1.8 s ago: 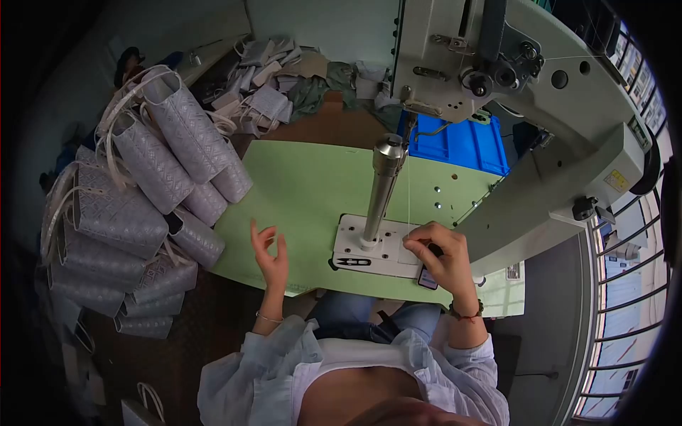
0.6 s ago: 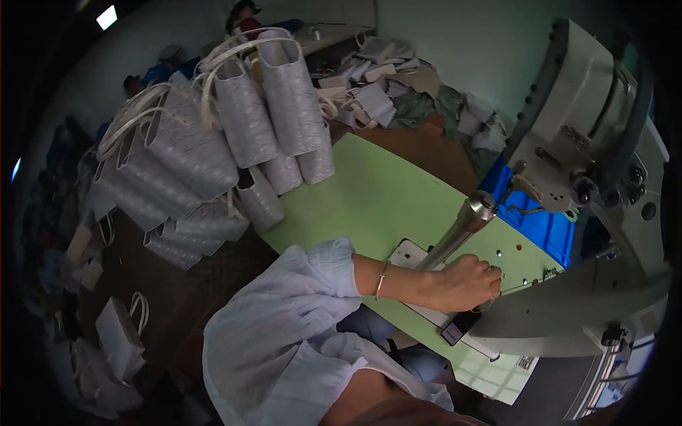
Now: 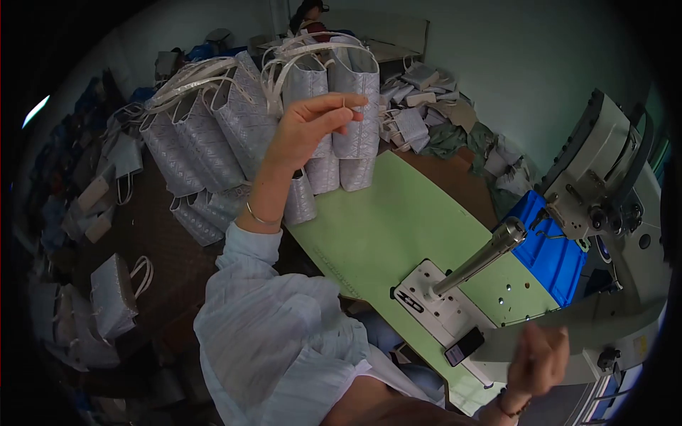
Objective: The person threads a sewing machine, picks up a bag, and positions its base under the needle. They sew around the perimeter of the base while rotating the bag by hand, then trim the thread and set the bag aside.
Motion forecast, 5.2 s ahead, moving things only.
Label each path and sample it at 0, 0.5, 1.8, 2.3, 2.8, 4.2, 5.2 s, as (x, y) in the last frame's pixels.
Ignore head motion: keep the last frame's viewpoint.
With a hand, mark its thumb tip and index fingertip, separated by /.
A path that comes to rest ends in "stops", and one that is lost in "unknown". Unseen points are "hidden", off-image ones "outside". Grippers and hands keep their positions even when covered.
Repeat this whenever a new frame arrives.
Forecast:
silver patterned tote bag with white studded base: (355, 98) (355, 98) (357, 113) (392, 175) (434, 226) (460, 220) (460, 202)
left hand: (344, 114)/(358, 103) (315, 148)/(363, 128) (328, 81)/(318, 53) (328, 214)/(317, 146) (415, 235)/(439, 139) (471, 239)/(518, 209) (468, 227)/(515, 214)
right hand: (502, 323)/(514, 319) (366, 173)/(368, 171) (350, 77)/(364, 79) (505, 176)/(486, 197) (526, 256)/(512, 245) (533, 253)/(530, 254) (543, 231)/(540, 225)

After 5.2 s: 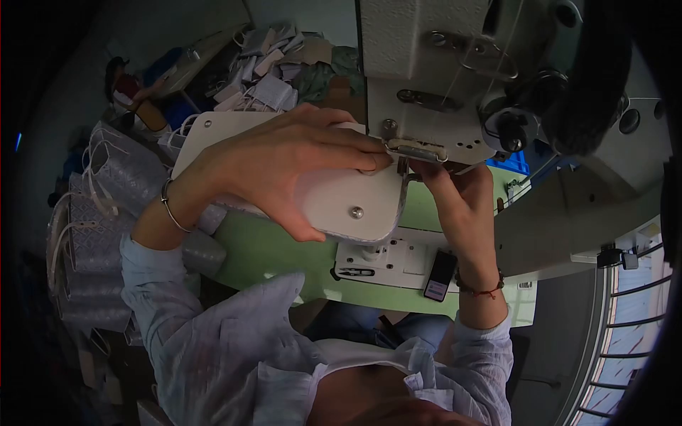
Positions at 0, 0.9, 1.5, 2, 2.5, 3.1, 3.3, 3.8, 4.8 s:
silver patterned tote bag with white studded base: (304, 179) (307, 183) (308, 181) (311, 178) (312, 176) (314, 178) (313, 177) (315, 179) (302, 204)
left hand: (309, 226)/(368, 162) (312, 227)/(372, 166) (314, 226)/(369, 166) (318, 220)/(376, 160) (320, 217)/(378, 154) (323, 210)/(382, 146) (323, 213)/(380, 146) (328, 205)/(387, 143) (332, 213)/(373, 139)
right hand: (422, 164)/(415, 153) (427, 162)/(418, 156) (374, 237)/(410, 176) (380, 224)/(409, 167) (381, 217)/(406, 169) (383, 207)/(408, 164) (381, 205)/(408, 161) (378, 195)/(406, 154) (375, 183)/(379, 148)

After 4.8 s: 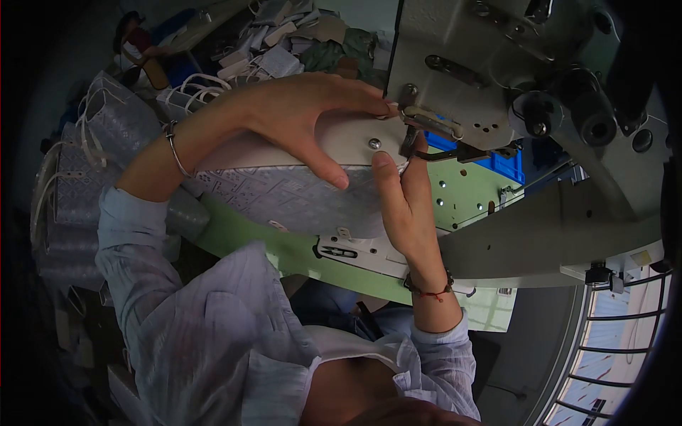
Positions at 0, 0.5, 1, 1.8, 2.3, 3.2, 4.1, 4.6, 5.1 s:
silver patterned tote bag with white studded base: (298, 168) (288, 186) (290, 243) (311, 259) (312, 252) (318, 216) (336, 173) (340, 154) (349, 139)
left hand: (329, 182)/(382, 113) (348, 194)/(369, 110) (339, 202)/(350, 116) (217, 298)/(256, 245) (229, 325)/(257, 256) (289, 343)/(248, 272) (315, 292)/(274, 209) (327, 269)/(290, 180) (335, 234)/(301, 149)
right hand: (379, 156)/(387, 123) (386, 156)/(389, 122) (388, 172)/(385, 130) (391, 200)/(408, 138) (395, 209)/(407, 150) (414, 203)/(411, 152) unknown

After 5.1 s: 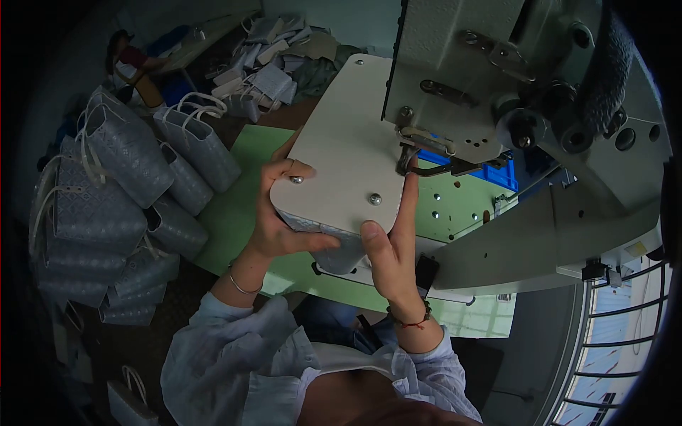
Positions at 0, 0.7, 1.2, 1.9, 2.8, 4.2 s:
silver patterned tote bag with white studded base: (347, 158) (348, 136) (358, 153) (338, 167) (304, 198) (309, 170)
left hand: (337, 250)/(303, 169) (347, 210)/(320, 140) (346, 192)/(386, 130) (362, 223)/(388, 147) (295, 240)/(364, 175) (305, 191)/(368, 138)
right hand: (357, 226)/(408, 163) (343, 181)/(396, 142) (350, 172)/(390, 143) (363, 179)/(370, 149) (387, 192)/(373, 152) (374, 198)/(397, 140)

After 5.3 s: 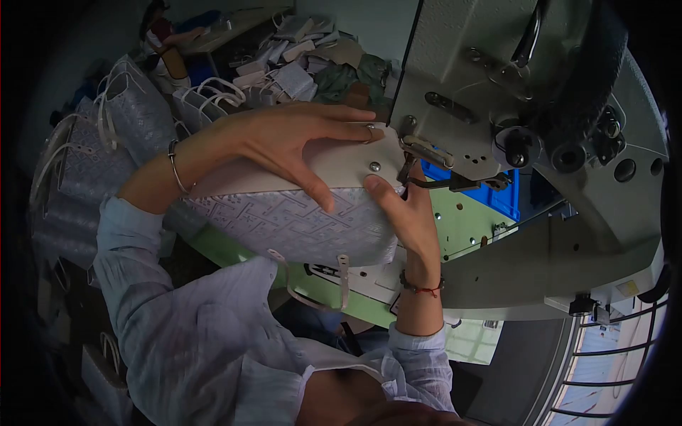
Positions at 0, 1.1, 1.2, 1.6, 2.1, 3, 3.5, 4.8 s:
silver patterned tote bag with white studded base: (296, 186) (287, 284) (287, 274) (296, 273) (307, 261) (315, 223) (327, 202) (348, 160)
left hand: (323, 208)/(369, 137) (182, 345)/(235, 266) (188, 311)/(238, 246) (254, 377)/(228, 310) (273, 375)/(233, 311) (290, 336)/(243, 264) (297, 318)/(254, 232) (331, 251)/(301, 165)
right hand: (369, 177)/(378, 149) (369, 229)/(411, 183) (371, 226)/(407, 183) (379, 233)/(410, 186) (386, 228)/(415, 183) (382, 230)/(403, 184) (375, 239)/(408, 181) (346, 226)/(411, 169)

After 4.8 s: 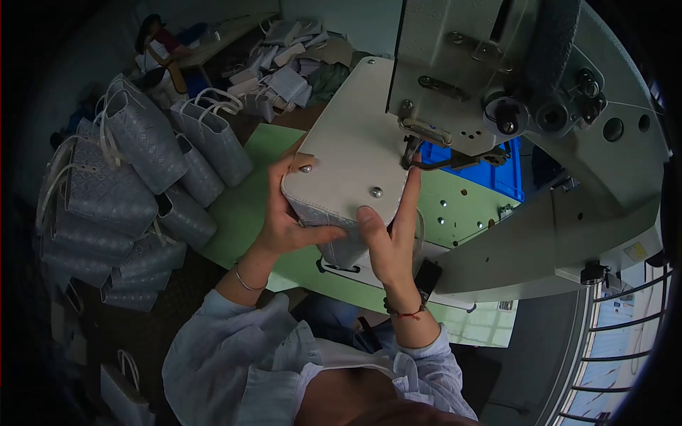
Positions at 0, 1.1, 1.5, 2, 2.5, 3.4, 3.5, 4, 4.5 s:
silver patterned tote bag with white studded base: (352, 151) (361, 143) (356, 152) (334, 167) (320, 184) (314, 176) (314, 173) (316, 163) (313, 163)
left hand: (343, 240)/(307, 160) (345, 183)/(365, 109) (346, 193)/(401, 143) (357, 231)/(394, 140) (324, 237)/(381, 137) (311, 220)/(371, 195) (311, 218)/(371, 193) (327, 210)/(380, 184) (327, 209)/(378, 183)
right hand: (356, 214)/(413, 155) (358, 167)/(393, 138) (363, 171)/(384, 140) (375, 179)/(375, 143) (386, 189)/(378, 158) (348, 252)/(350, 213) (349, 249)/(352, 212) (356, 242)/(357, 207) (358, 242)/(358, 208)

